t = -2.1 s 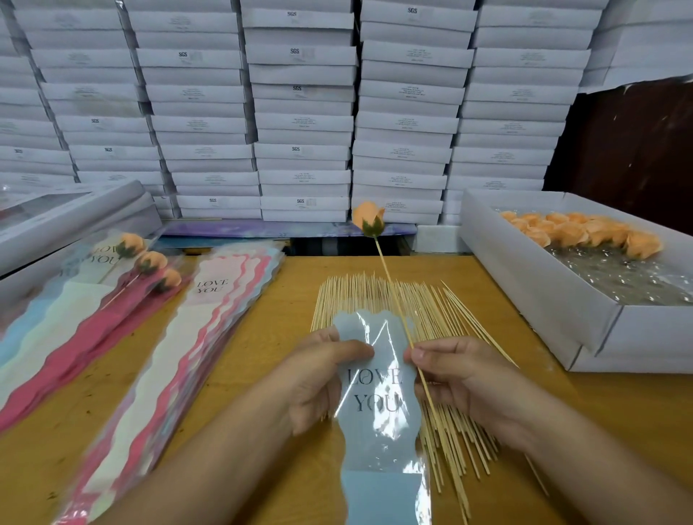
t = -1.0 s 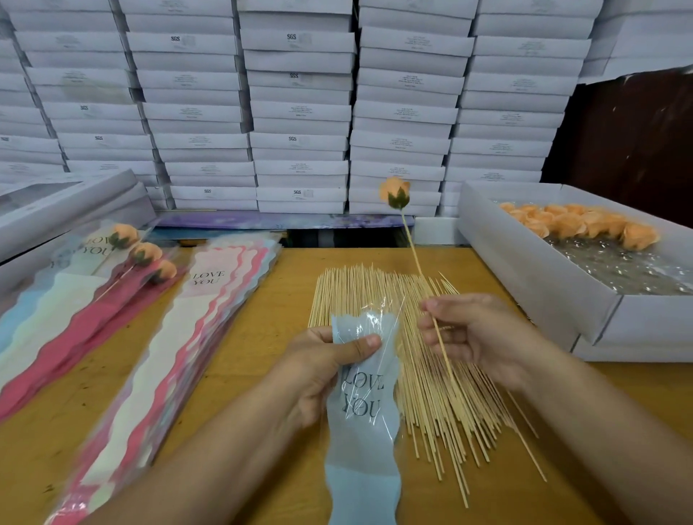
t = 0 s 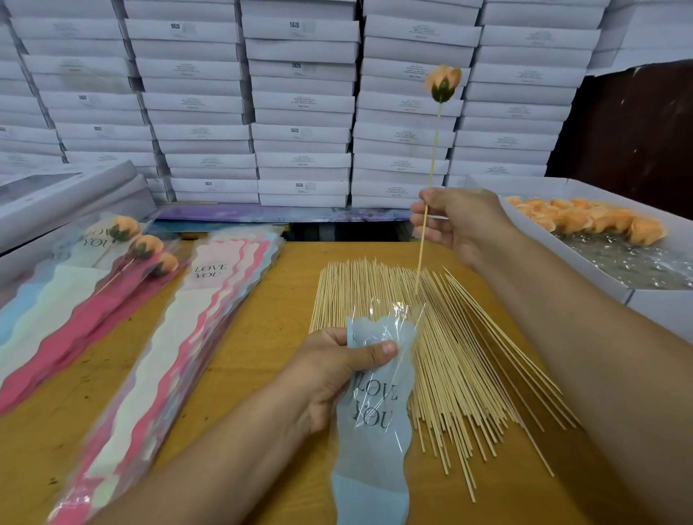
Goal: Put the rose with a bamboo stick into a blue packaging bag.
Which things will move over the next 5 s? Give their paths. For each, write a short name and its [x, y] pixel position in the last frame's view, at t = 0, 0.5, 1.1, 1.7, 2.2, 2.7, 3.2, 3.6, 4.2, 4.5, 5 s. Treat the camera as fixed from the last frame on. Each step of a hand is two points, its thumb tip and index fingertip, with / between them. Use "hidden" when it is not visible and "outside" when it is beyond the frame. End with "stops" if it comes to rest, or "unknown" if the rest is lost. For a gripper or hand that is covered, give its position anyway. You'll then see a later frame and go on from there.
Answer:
orange rose on a bamboo stick: [442, 84] [407, 113] [396, 129] [392, 148] [405, 139] [399, 176] [415, 182] [403, 198] [394, 226] [399, 228] [389, 252]
left hand: [400, 361]/[394, 354] [396, 354]/[389, 347] [386, 339]/[382, 337] [388, 340]/[384, 334] [395, 346]/[390, 337] [392, 339]/[389, 331] [402, 347]/[397, 338] [396, 345]/[393, 336] [392, 339]/[392, 334] [396, 342]/[393, 348] [391, 337]/[393, 334]
right hand: [422, 195]/[419, 198] [403, 229]/[400, 232] [385, 262]/[380, 262] [378, 271]/[371, 274] [390, 226]/[390, 227] [383, 271]/[377, 278] [400, 224]/[398, 229] [391, 243]/[390, 247] [380, 273]/[377, 278] [385, 255]/[385, 258] [376, 281]/[374, 283]

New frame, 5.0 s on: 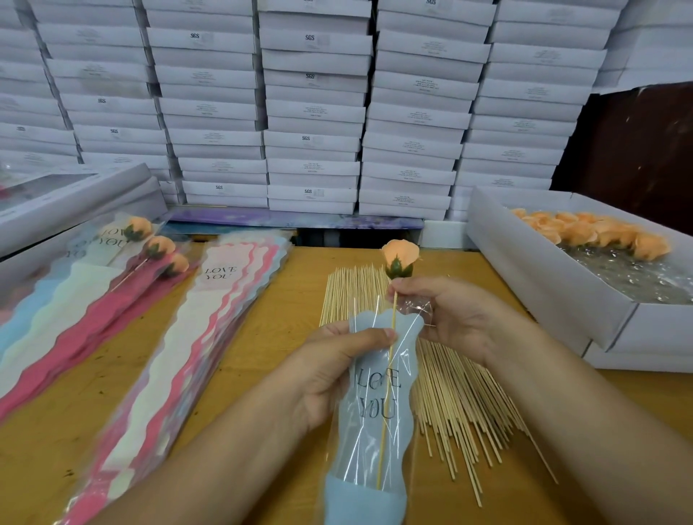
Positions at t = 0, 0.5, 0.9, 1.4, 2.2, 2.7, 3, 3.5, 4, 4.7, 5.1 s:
orange rose on a bamboo stick: [400, 260] [404, 262] [390, 284] [373, 300] [365, 340] [355, 323] [368, 312] [356, 327] [407, 285] [401, 250] [402, 255]
blue LOVE YOU packaging bag: [371, 446] [374, 448] [366, 440] [360, 446] [342, 448] [366, 433] [373, 424] [370, 432] [407, 407] [415, 366] [417, 367]
left hand: [401, 342]/[402, 339] [403, 347]/[399, 345] [394, 335]/[387, 334] [382, 317]/[377, 324] [376, 323]/[372, 314] [351, 304]/[356, 295] [361, 293]/[364, 299] [361, 310]/[362, 313] [400, 336]/[401, 341] [429, 373]/[429, 372] [432, 382]/[432, 376]
right hand: [387, 287]/[384, 289] [394, 255]/[397, 251] [390, 273]/[383, 264] [375, 276]/[366, 290] [362, 280]/[369, 325] [362, 332]/[359, 341] [369, 343]/[371, 343] [356, 364]/[356, 372] [394, 335]/[391, 333] [408, 330]/[401, 323] [406, 334]/[399, 328]

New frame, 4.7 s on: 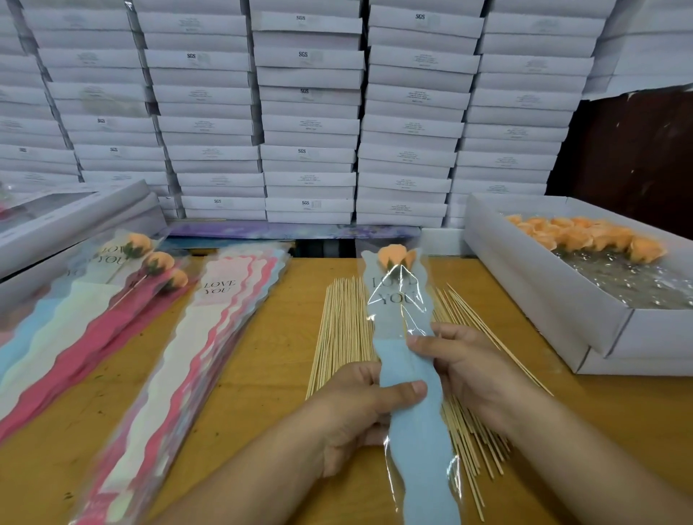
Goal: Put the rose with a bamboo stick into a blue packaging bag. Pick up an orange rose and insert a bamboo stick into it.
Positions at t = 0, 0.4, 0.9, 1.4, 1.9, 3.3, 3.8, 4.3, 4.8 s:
orange rose on a bamboo stick: [396, 261] [398, 267] [397, 252] [406, 254] [399, 248] [174, 258] [191, 266] stops
blue LOVE YOU packaging bag: [412, 379] [414, 380] [411, 369] [413, 367] [408, 361] [76, 367] [110, 339] [98, 350] [98, 350]
left hand: [427, 385]/[428, 384] [430, 394]/[430, 388] [430, 416]/[434, 399] [432, 435]/[439, 417] [425, 410]/[429, 400] [92, 371]/[61, 370] [128, 344]/[86, 315] [329, 325]/[312, 307] [311, 320]/[318, 330]
right hand: [406, 342]/[399, 334] [404, 345]/[397, 339] [404, 344]/[395, 336] [407, 338]/[400, 335] [401, 351]/[395, 339] [419, 336]/[404, 331] [421, 336]/[406, 330] [418, 340]/[406, 335] [471, 240]/[461, 220]

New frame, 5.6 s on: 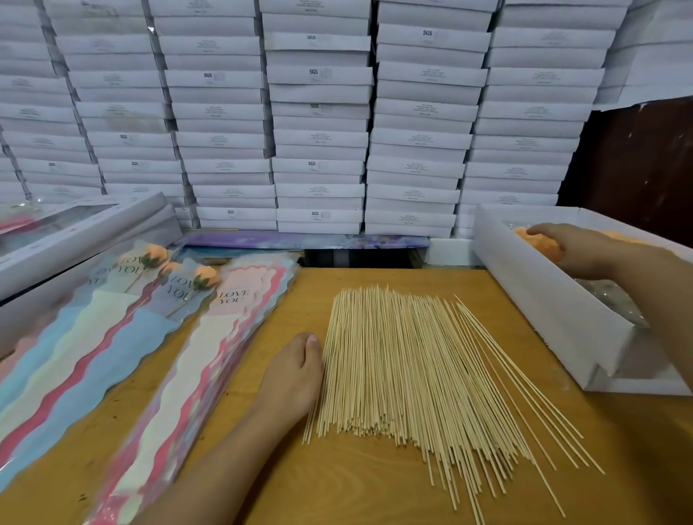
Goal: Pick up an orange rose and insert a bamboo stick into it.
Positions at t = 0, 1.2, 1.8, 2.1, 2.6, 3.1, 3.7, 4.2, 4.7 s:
orange rose head: [545, 247] [556, 239] [376, 332] [357, 346] [338, 337] [338, 335] [323, 332] [297, 319] [288, 317]
bamboo stick: hidden hidden hidden hidden hidden hidden [446, 360] [455, 356] [451, 382]
left hand: [314, 330]/[319, 351] [313, 332]/[319, 357] [364, 363]/[350, 322] [359, 370]/[360, 339] [352, 349]/[342, 332] [350, 348]/[340, 333] [339, 342]/[326, 336] [310, 324]/[319, 323] [302, 320]/[310, 318]
right hand: [531, 270]/[528, 235] [549, 231]/[543, 231] [358, 341]/[361, 287] [339, 355]/[350, 307] [395, 369]/[420, 387] [408, 370]/[428, 376] [446, 368]/[439, 371] [472, 380]/[462, 374] [479, 397]/[465, 392]

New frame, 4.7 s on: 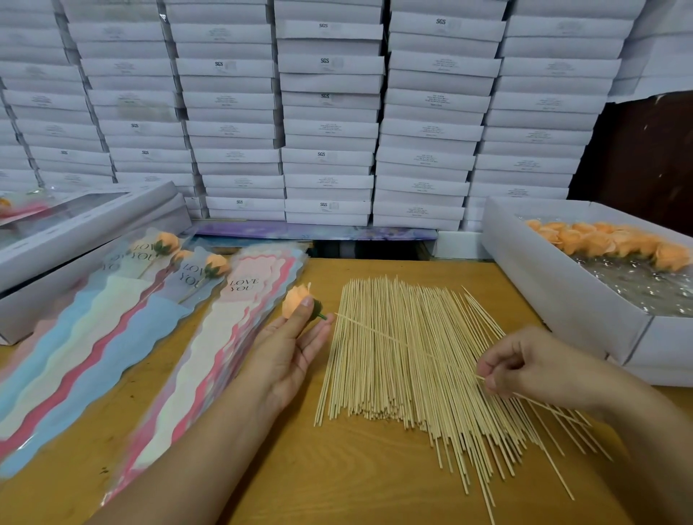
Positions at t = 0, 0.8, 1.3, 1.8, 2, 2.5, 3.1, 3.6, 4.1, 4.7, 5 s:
orange rose head: [300, 303] [304, 305] [304, 306] [297, 306] [297, 306] [294, 306] [292, 304] [300, 299] [332, 257] [343, 240] [343, 241]
bamboo stick: [460, 369] [457, 378] [450, 377] [440, 369] [439, 368] [435, 368] [436, 373] [437, 383] [446, 365] [447, 354] [447, 355]
white LOVE YOU packaging bag: [206, 351] [206, 351] [206, 351] [206, 351] [206, 351] [206, 351] [206, 351] [206, 351] [206, 351] [200, 346] [187, 346]
left hand: [314, 305]/[321, 305] [318, 307]/[323, 305] [319, 309]/[324, 306] [312, 307]/[316, 305] [310, 308]/[313, 305] [308, 306]/[309, 303] [307, 304]/[309, 301] [312, 295]/[317, 299] [225, 290]/[220, 298] [223, 319]/[203, 327] [193, 316]/[188, 318]
right hand: [488, 384]/[474, 379] [484, 394]/[471, 393] [469, 391]/[462, 390] [442, 374]/[452, 385] [441, 371]/[452, 392] [440, 368]/[441, 387] [439, 376]/[446, 385] [440, 396]/[443, 403] [446, 379]/[446, 382] [446, 369]/[445, 372] [446, 369]/[445, 374]

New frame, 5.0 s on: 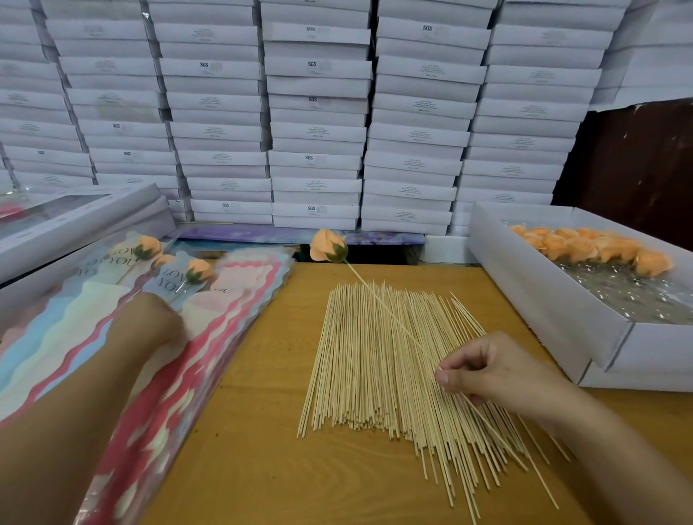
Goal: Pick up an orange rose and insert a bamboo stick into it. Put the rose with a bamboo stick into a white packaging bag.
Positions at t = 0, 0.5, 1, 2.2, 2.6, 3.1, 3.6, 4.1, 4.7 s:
orange rose head: [328, 247] [333, 245] [356, 239] [373, 230] [377, 208] [384, 213] [379, 211] [408, 201] [395, 206]
bamboo stick: [433, 363] [433, 362] [424, 353] [427, 350] [427, 337] [426, 343] [421, 345] [430, 337] [428, 341]
white LOVE YOU packaging bag: [166, 355] [201, 353] [368, 435] [386, 440] [418, 454] [402, 469] [377, 464] [399, 458] [369, 454]
left hand: [174, 323]/[169, 326] [225, 294]/[231, 302] [370, 376]/[361, 342] [383, 355]/[383, 345] [380, 345]/[380, 347] [381, 350]/[388, 357] [381, 355]/[378, 352] [384, 364]/[396, 361] [391, 378]/[385, 373]
right hand: [432, 377]/[431, 382] [430, 376]/[428, 379] [425, 374]/[411, 370] [422, 366]/[411, 365] [423, 361]/[417, 356] [421, 359]/[412, 355] [415, 364]/[407, 360] [422, 351]/[414, 345] [420, 353]/[412, 347]

